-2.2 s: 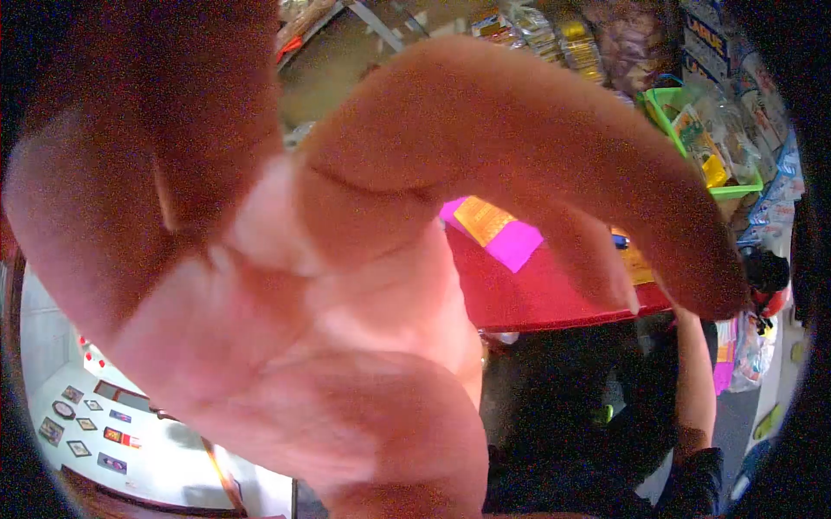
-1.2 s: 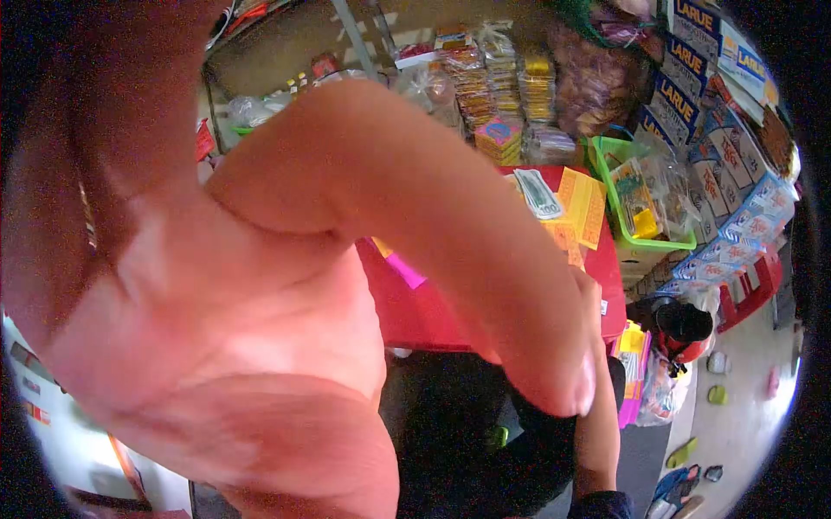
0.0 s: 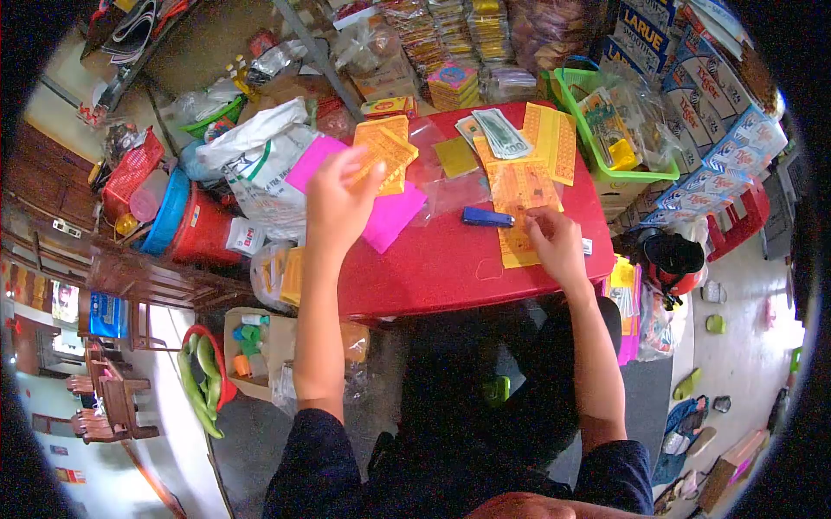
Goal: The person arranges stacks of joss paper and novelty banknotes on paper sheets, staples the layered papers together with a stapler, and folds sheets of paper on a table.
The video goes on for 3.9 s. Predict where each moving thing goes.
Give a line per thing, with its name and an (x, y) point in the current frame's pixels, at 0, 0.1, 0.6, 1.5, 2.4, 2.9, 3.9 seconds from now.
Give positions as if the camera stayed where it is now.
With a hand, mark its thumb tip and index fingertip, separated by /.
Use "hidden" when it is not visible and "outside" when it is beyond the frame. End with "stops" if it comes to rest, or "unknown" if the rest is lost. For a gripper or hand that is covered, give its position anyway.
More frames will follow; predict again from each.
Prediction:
stack of orange printed joss paper: (386, 156) (376, 160) (374, 167) (367, 136) (451, 152) stops
stack of pink paper sheets: (370, 204) (370, 204) (370, 204) (370, 204) (370, 204) (355, 196) (308, 148)
left hand: (376, 170)/(361, 150) (377, 190)/(361, 172) (366, 192)/(353, 175) (349, 162)/(337, 157) (407, 167)/(383, 142) (314, 182)/(312, 186) (251, 122)/(246, 112)

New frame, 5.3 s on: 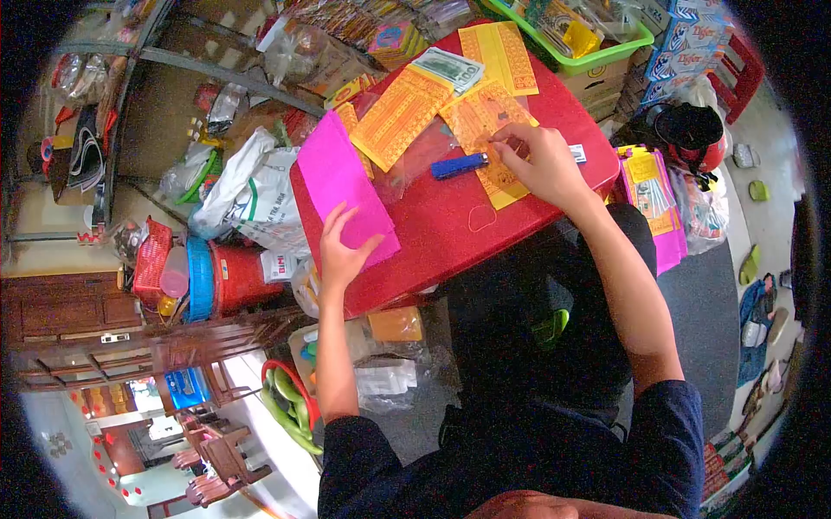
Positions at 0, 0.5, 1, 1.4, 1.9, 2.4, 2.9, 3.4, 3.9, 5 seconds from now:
single pink paper sheet: hidden hidden (337, 196) (408, 208) (410, 226) (338, 295) (424, 229) (437, 233) (432, 239) (449, 220)
blue stapler: (458, 165) (458, 165) (458, 165) (458, 165) (458, 165) (458, 165) (458, 165) (458, 165) (445, 164) (508, 126)
left hand: (377, 234)/(356, 210) (365, 223)/(361, 218) (378, 264)/(376, 256) (462, 283)/(459, 276) (355, 212)/(340, 205) (227, 301)/(238, 290) (351, 223)/(361, 217) (400, 240)/(391, 228) (394, 246)/(394, 237) (403, 151)/(378, 133)
right hand: (502, 147)/(501, 143) (502, 146)/(502, 142) (458, 174)/(457, 206) (452, 218)/(455, 222) (452, 221)/(459, 224) (469, 179)/(443, 180) (448, 249)/(447, 235) (451, 218)/(452, 203) (463, 172)/(453, 156) (464, 188)/(463, 171)

